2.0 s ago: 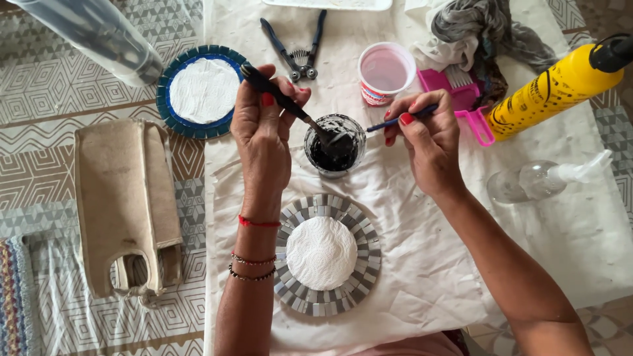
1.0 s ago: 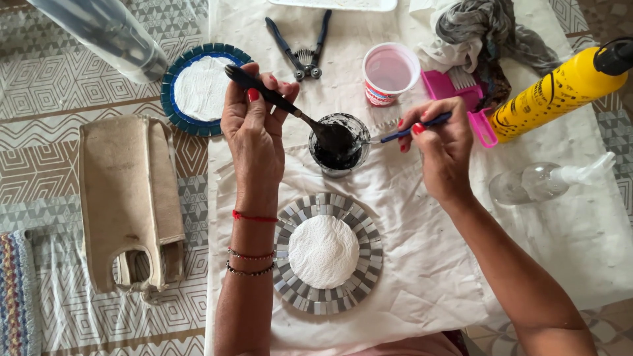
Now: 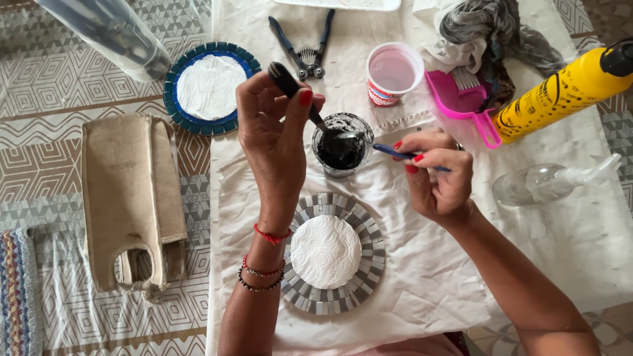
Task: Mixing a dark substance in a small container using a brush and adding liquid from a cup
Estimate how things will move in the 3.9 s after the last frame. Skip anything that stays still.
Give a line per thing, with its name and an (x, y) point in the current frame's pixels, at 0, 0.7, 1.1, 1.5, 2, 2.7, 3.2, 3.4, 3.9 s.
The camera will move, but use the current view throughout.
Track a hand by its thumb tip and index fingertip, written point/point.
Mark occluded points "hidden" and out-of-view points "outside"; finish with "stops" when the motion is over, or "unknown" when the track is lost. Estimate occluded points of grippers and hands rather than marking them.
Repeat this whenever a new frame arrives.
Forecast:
small blue-handled spoon: (391, 151) (380, 157) (377, 152) (379, 152) (383, 154) (386, 151) (392, 166) stops
left hand: (303, 94)/(281, 80) (316, 97)/(298, 82) (312, 98)/(290, 86) (301, 96)/(277, 86) (294, 93)/(269, 81) (299, 94)/(275, 84) stops
right hand: (412, 163)/(426, 164) (403, 173)/(409, 178) (396, 161)/(404, 161) (394, 159)/(404, 157) (406, 167)/(417, 164) (402, 154)/(411, 151) (416, 179)/(430, 179) (415, 181)/(429, 182) (411, 186)/(423, 188)

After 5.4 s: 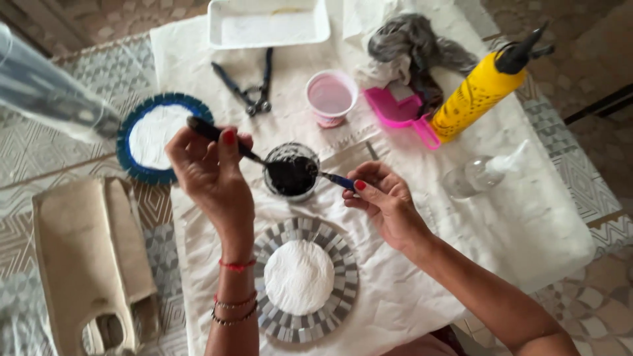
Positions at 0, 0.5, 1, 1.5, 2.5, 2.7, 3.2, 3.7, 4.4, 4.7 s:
large dark-handled spoon: (244, 151) (269, 152) (289, 162) (300, 149) stops
small blue-handled spoon: (336, 179) (368, 18) (371, 0) outside hidden hidden hidden outside (340, 57) (363, 42)
pink plastic cup of water: (331, 97) (331, 97) (331, 97) (331, 97) (331, 97) (331, 97) (331, 97) (331, 97) (328, 96) (348, 84)
paper towel roll: (366, 20) (366, 20) (366, 20) outside outside outside outside (349, 2) (317, 25) (317, 25)
paper towel sheet: hidden hidden hidden hidden hidden outside outside (230, 47) (273, 97) (261, 96)
dark-handled tile nippers: (250, 87) (250, 87) (250, 87) (250, 87) (250, 87) (250, 87) (250, 87) (250, 87) (223, 84) (214, 85)
left hand: (227, 132)/(205, 131) (265, 146)/(248, 138) (295, 168)/(281, 136) (261, 29)/(274, 27) outside outside outside/(204, 2) (249, 87)/(246, 71) (260, 113)/(250, 92) (276, 119)/(223, 79)
right hand: (357, 185)/(355, 175) (367, 34)/(363, 39) (348, 41)/(367, 34) outside outside outside outside (338, 21)/outside (312, 123)/(341, 77) (336, 113)/(365, 60)

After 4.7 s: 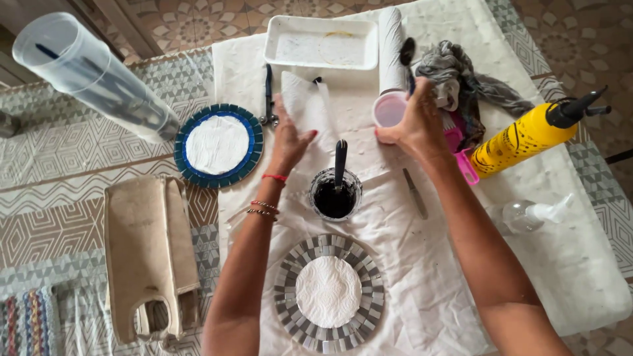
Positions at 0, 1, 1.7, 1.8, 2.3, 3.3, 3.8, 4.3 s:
clear cup of black paste: (335, 195) (335, 195) (334, 199) (339, 203) (353, 205) (348, 208) (354, 214) (363, 217)
large dark-handled spoon: (340, 166) (340, 166) (341, 207) (341, 209) (366, 213) (368, 220) (366, 224) (380, 217)
small blue-handled spoon: (410, 73) (347, 150) stops
paper towel sheet: (309, 114) (315, 127) stops
left hand: (319, 134)/(276, 95) (337, 245)/(294, 165) (352, 220)/(320, 163) (353, 222)/(330, 168) (358, 226)/(341, 180) (355, 227)/(337, 184) (360, 235)/(349, 190) (361, 230)/(355, 190)
right hand: (377, 136)/(410, 90) (354, 150)/(357, 143) (335, 215)/(335, 208) (337, 216)/(337, 207) (371, 213)/(375, 214) (381, 245)/(375, 229) (384, 247)/(381, 242) (372, 218)/(377, 217)

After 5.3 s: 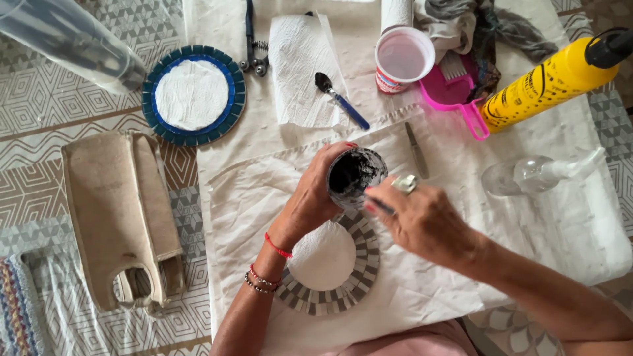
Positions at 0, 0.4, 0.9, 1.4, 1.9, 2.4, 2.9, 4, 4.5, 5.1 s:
clear cup of black paste: (357, 178) (362, 182) (362, 188) (359, 191) (352, 185) (362, 179) (359, 173) (364, 179) (370, 180) (369, 177)
large dark-handled spoon: (373, 200) (390, 208) (395, 199) (381, 208) (373, 224) (380, 192) (373, 184) (368, 203) (384, 188) (373, 185)
left hand: (352, 196)/(353, 146) (361, 193)/(358, 153) (359, 190)/(358, 157) (365, 199)/(358, 160) (358, 196)/(351, 155) (358, 191)/(355, 148) (360, 190)/(352, 144) (362, 187)/(359, 148) (367, 197)/(366, 148) (369, 196)/(365, 146)
right hand: (370, 204)/(367, 194) (405, 222)/(404, 210) (407, 219)/(403, 199) (381, 211)/(377, 199) (379, 243)/(374, 232) (382, 203)/(382, 192) (374, 189)/(373, 180) (391, 209)/(371, 213) (386, 191)/(385, 188) (392, 185)/(388, 188)

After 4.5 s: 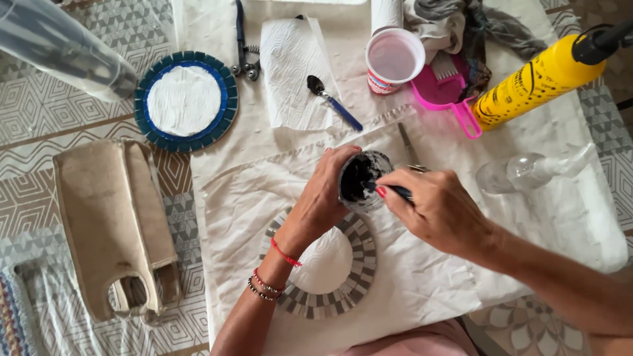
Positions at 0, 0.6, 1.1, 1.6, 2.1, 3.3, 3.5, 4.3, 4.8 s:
clear cup of black paste: (365, 180) (365, 177) (359, 170) (361, 174) (364, 178) (362, 170) (358, 167) (367, 171) (355, 173)
large dark-handled spoon: (379, 188) (368, 185) (374, 172) (370, 185) (383, 182) (367, 180) (360, 178) (378, 183) (372, 179)
left hand: (363, 197)/(360, 148) (366, 197)/(359, 146) (363, 190)/(348, 141) (364, 193)/(352, 143) (362, 198)/(357, 148) (367, 187)/(352, 141) (362, 191)/(348, 137) (369, 192)/(356, 142) (365, 194)/(351, 138)
right hand: (381, 191)/(380, 188) (387, 185)/(383, 188) (383, 172)/(378, 169) (379, 183)/(374, 183) (388, 186)/(384, 184) (400, 182)/(393, 188) (397, 180)/(391, 190) (385, 185)/(410, 186) (390, 176)/(384, 186)

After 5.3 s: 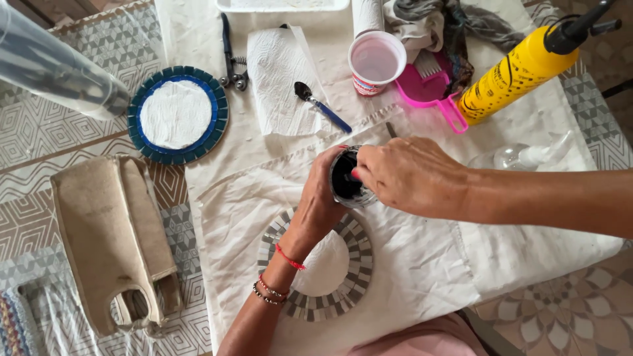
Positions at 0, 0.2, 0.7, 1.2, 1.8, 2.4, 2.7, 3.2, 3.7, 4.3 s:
clear cup of black paste: (353, 177) (350, 174) (358, 179) (349, 171) (346, 174) (349, 175) (362, 175) (348, 180) (363, 172) (367, 175)
large dark-handled spoon: (351, 176) (353, 175) (358, 172) (364, 170) (366, 174) (368, 178) (369, 180) (370, 181) (371, 183) (385, 192)
right hand: (355, 172)/(378, 176) (374, 177)/(370, 186) (368, 184)/(367, 183) (408, 167)/(393, 174) (368, 174)/(361, 179) (374, 168)/(362, 174) (375, 179)/(384, 180) (382, 177)/(382, 190) (383, 191)/(393, 188) (399, 195)/(411, 197)

